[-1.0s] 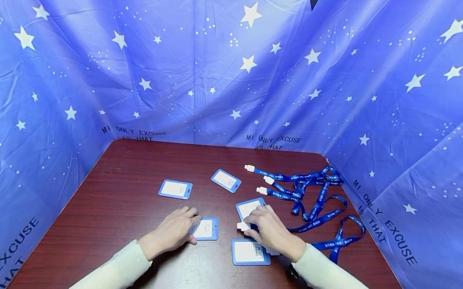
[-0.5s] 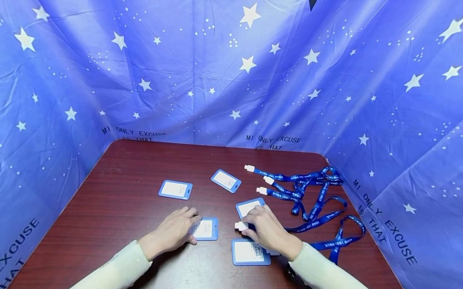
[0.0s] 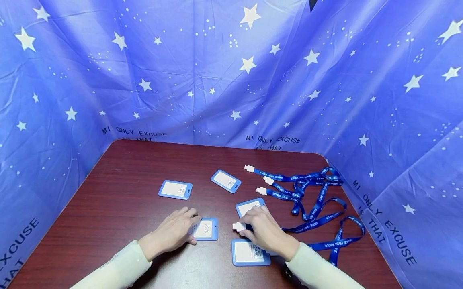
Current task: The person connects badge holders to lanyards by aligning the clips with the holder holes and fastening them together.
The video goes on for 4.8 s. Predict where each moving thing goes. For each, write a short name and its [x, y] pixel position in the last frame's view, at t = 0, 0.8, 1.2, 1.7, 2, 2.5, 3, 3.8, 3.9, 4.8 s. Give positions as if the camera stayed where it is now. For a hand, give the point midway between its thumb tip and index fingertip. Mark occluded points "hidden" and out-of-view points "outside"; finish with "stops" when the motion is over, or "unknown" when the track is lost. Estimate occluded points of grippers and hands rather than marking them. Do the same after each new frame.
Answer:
blue lanyard with white clip: [307, 226] [303, 227] [301, 227] [299, 228] [297, 227] [296, 228] stops
right hand: [244, 228] [239, 229] [236, 230] [234, 230] [232, 230] [232, 232] [230, 232] [229, 233] stops

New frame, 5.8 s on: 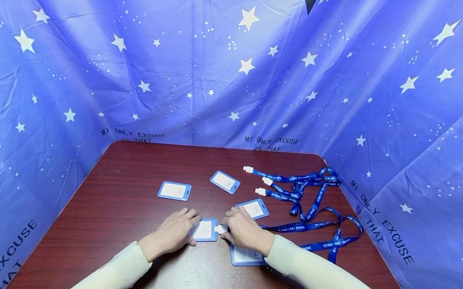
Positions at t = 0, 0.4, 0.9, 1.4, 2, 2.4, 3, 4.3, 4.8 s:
right hand: [226, 232] [226, 232] [226, 229] [229, 226] [236, 225] [241, 221] [246, 217] [256, 212] [258, 209]

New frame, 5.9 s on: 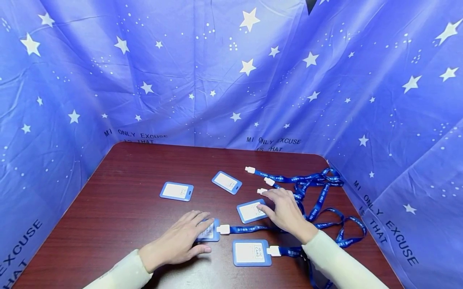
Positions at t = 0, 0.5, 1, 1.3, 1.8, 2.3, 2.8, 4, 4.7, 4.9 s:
blue lanyard with white clip: [295, 200] [295, 200] [295, 200] [295, 200] [295, 200] [269, 193] stops
right hand: [265, 201] [267, 197] [269, 194] [270, 193] [270, 193] [270, 192] [268, 191] [269, 193] [272, 193] [273, 193]

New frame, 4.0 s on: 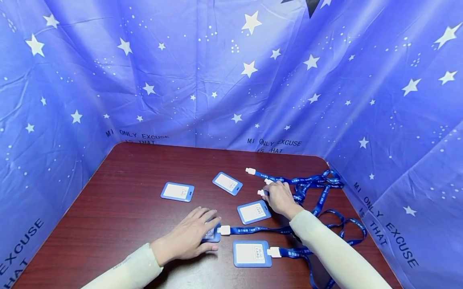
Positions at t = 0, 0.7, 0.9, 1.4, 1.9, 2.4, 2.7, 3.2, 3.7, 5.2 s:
blue lanyard with white clip: [268, 194] [271, 194] [272, 194] [275, 196] [277, 196] [280, 197] [281, 199] [282, 201] stops
right hand: [269, 194] [272, 194] [274, 194] [276, 194] [278, 195] [280, 197] [281, 199] stops

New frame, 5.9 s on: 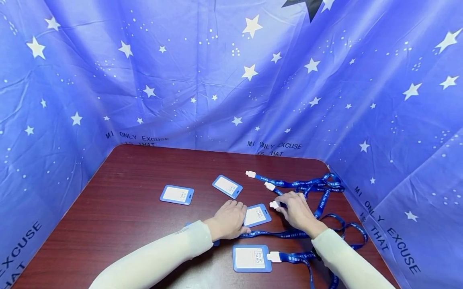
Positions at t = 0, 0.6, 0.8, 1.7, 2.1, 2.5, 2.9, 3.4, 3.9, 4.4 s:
right hand: [281, 205] [281, 206] [281, 206] [281, 209] [280, 211] [279, 212] stops

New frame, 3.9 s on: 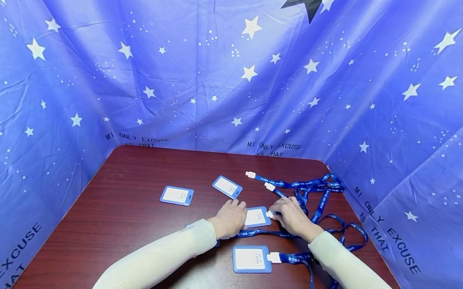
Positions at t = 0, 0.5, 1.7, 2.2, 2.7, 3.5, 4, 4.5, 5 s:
left hand: [251, 222] [251, 222] [252, 220] [252, 217] [247, 214] [230, 208] [224, 208] [217, 208] [210, 208]

